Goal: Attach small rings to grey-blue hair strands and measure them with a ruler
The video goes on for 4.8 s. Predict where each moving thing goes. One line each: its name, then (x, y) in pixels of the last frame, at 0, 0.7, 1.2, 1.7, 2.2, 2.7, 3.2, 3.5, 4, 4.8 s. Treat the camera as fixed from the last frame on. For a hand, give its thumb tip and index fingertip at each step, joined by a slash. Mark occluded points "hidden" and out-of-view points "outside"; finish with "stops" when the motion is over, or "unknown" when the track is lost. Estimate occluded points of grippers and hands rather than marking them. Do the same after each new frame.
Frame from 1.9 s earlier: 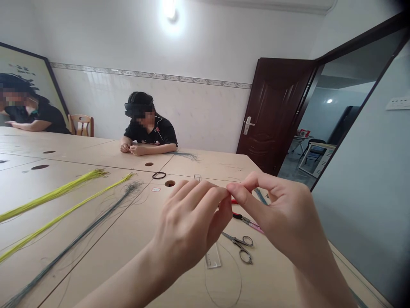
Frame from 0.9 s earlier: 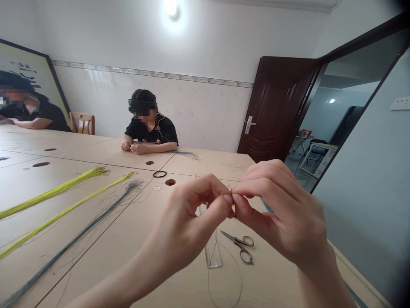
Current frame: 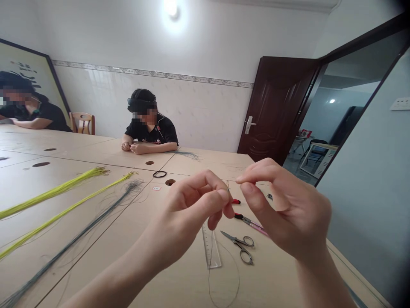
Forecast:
small gold hook-like ring: (227, 184) (230, 189) (231, 191) (230, 189) (229, 189) (230, 187) (230, 188) (231, 189) (229, 188) (234, 192)
single grey-blue strand: (238, 286) (236, 288) (237, 289) (237, 287) (238, 288) (239, 288) (238, 287) (238, 287) (237, 287) (233, 296)
left hand: (226, 190)/(225, 209) (224, 198)/(230, 215) (220, 200)/(228, 216) (222, 199)/(227, 214) (220, 199)/(228, 212) (222, 196)/(230, 212) (222, 197)/(227, 212) (222, 198)/(231, 212) (219, 198)/(227, 213) (229, 198)/(232, 215)
right hand: (243, 188)/(241, 194) (235, 195)/(239, 206) (235, 200)/(238, 210) (236, 197)/(234, 200) (243, 193)/(244, 204) (236, 198)/(235, 199) (241, 192)/(242, 201) (236, 196)/(237, 201) (246, 188)/(247, 196) (240, 191)/(234, 193)

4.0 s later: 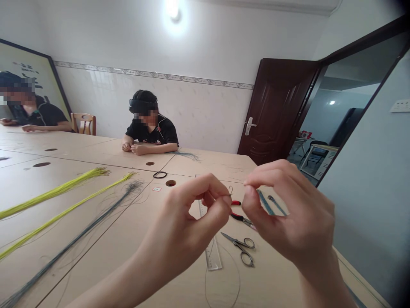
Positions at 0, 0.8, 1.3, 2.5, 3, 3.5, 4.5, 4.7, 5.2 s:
small gold hook-like ring: (231, 190) (235, 193) (237, 198) (207, 182) (219, 188) (224, 192) hidden hidden (205, 179)
single grey-blue strand: (239, 289) (235, 299) (241, 301) outside outside outside (220, 307) outside (216, 307)
small metal scissors: (239, 245) (239, 245) (239, 245) (239, 245) (218, 225) (224, 233) (200, 206) (202, 207) (241, 215)
left hand: (221, 200)/(228, 214) (230, 199)/(234, 217) (233, 202)/(237, 218) (201, 185)/(205, 202) (213, 194)/(218, 209) (217, 198)/(221, 212) (196, 181)/(199, 196) (197, 183)/(202, 197) (199, 184)/(208, 193)
right hand: (247, 190)/(249, 198) (241, 193)/(236, 195) (242, 193)/(240, 201) unknown

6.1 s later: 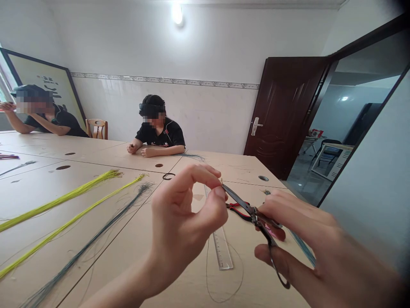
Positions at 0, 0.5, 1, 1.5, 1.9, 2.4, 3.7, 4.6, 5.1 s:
single grey-blue strand: (237, 292) (236, 292) (234, 290) (234, 290) (233, 288) (234, 287) (235, 290) (239, 292) (247, 285)
small metal scissors: (255, 216) (256, 216) (258, 217) (256, 215) (256, 215) (256, 217) (255, 219) (261, 192) (231, 227)
left hand: (214, 186)/(220, 195) (217, 187)/(224, 196) (216, 187)/(221, 199) (219, 186)/(222, 198) (217, 187)/(221, 198) (215, 189)/(221, 198) (216, 190)/(222, 203) (217, 186)/(221, 203) (215, 179)/(224, 200)
right hand: (252, 242)/(265, 239) (258, 239)/(270, 242) (258, 245)/(265, 225) (255, 237)/(262, 231) (253, 239)/(263, 234) (254, 242)/(272, 241) (252, 244)/(269, 240) (252, 204)/(268, 216) (225, 228)/(231, 227)

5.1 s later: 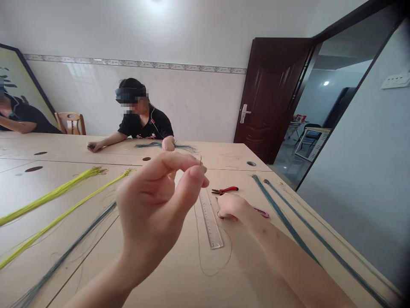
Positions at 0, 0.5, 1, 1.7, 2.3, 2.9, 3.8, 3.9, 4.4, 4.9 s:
small gold hook-like ring: (201, 160) (216, 167) (228, 172) (232, 184) (229, 181) (231, 187) (231, 185) (231, 185) (233, 189) (235, 190)
left hand: (193, 165)/(202, 185) (206, 173)/(213, 188) (226, 177)/(229, 187) (230, 190)/(237, 202) (228, 187)/(233, 203) (232, 192)/(233, 211) (233, 188)/(228, 208) (234, 188)/(228, 208) (235, 192)/(228, 212) (234, 193)/(229, 213)
right hand: (215, 213)/(221, 212) (213, 177)/(211, 176) (233, 184)/(230, 181) (235, 191)/(240, 196) (238, 188)/(241, 193) (238, 192)/(240, 201) (236, 195)/(237, 195) (236, 196)/(237, 194) (237, 194)/(239, 199) (237, 197)/(242, 207)

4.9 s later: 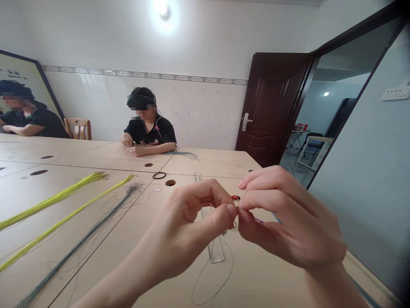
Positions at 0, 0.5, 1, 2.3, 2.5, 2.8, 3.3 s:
right hand: (238, 208)/(243, 219) (236, 206)/(243, 218) (239, 210)/(239, 213) (242, 211)/(245, 220) (243, 209)/(246, 217) (247, 204)/(250, 201) (246, 211)/(243, 210)

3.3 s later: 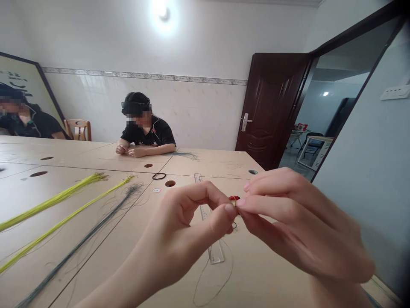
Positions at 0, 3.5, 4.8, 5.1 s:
small gold hook-like ring: (234, 201) (182, 168) (227, 196) (230, 203)
left hand: (236, 203)/(231, 224) (180, 169)/(180, 195) (232, 204)/(231, 228) (231, 216)/(232, 231)

